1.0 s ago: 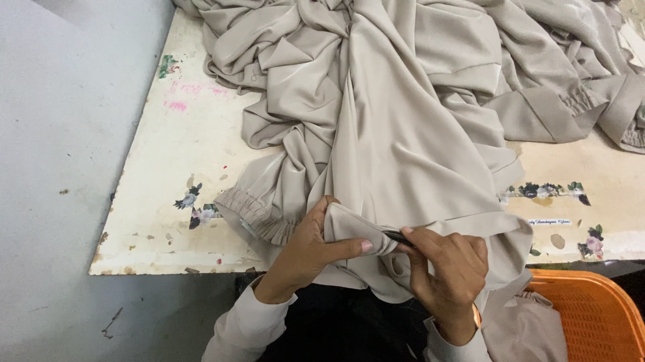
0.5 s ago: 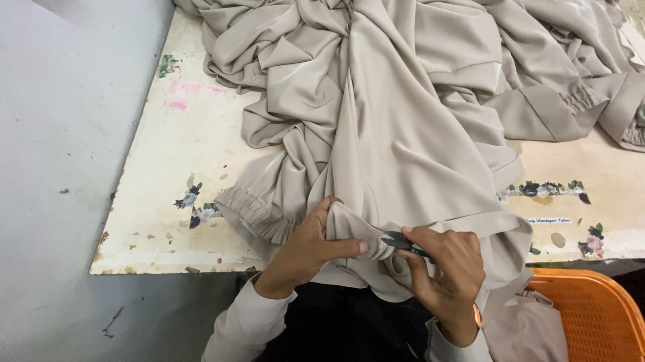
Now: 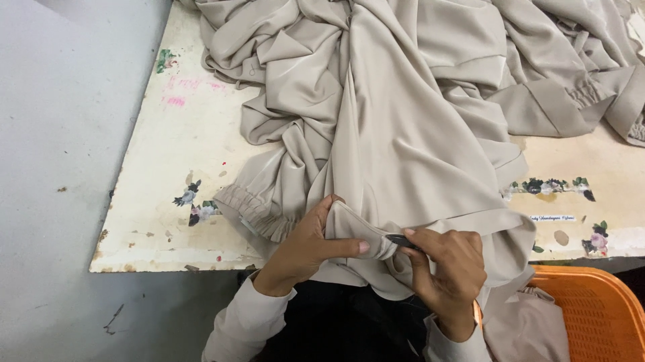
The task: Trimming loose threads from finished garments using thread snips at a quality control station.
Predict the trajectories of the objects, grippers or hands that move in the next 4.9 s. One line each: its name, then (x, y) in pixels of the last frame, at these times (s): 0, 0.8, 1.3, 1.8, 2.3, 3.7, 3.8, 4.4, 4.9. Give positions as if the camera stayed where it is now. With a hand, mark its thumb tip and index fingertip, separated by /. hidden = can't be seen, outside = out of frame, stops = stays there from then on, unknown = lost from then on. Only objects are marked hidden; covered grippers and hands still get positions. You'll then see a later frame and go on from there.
black and teal thread snips: (405, 242) (397, 242) (388, 245) (382, 242) (448, 254) (389, 248) (400, 254) (544, 258) (473, 223)
beige satin garment: (405, 149) (408, 151) (406, 151) (403, 151) (403, 150) (390, 154) (387, 156) (408, 147) (413, 136)
left hand: (367, 243)/(360, 206) (375, 248)/(345, 233) (378, 251)/(350, 235) (378, 254)/(354, 238) (369, 234)/(348, 230) (359, 236)/(367, 203) (360, 239)/(369, 205) (340, 243)/(334, 234) (370, 230)/(344, 225)
right hand: (409, 243)/(410, 235) (420, 246)/(408, 235) (418, 251)/(399, 238) (412, 252)/(392, 240) (437, 251)/(424, 239) (395, 253)/(399, 238) (396, 258)/(400, 240) (514, 226)/(511, 224) (452, 216)/(474, 199)

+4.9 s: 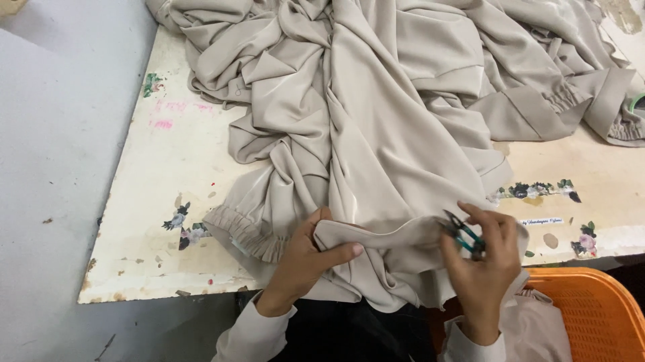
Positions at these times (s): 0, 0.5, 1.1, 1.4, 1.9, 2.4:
black and teal thread snips: (463, 233) (390, 248) (394, 252) (388, 252) (424, 279) hidden
beige satin garment: (398, 151) (392, 154) (398, 160) (405, 156) (401, 153) (372, 182)
left hand: (361, 247)/(334, 243) (365, 254)/(337, 244) (378, 261)/(347, 250) (382, 261)/(350, 254) (346, 254)/(350, 254) (112, 191)/(113, 189)
right hand: (442, 227)/(462, 209) (408, 249)/(401, 242) (413, 261)/(405, 250) (408, 263)/(398, 247) (418, 266)/(413, 248) (609, 265)/(593, 255)

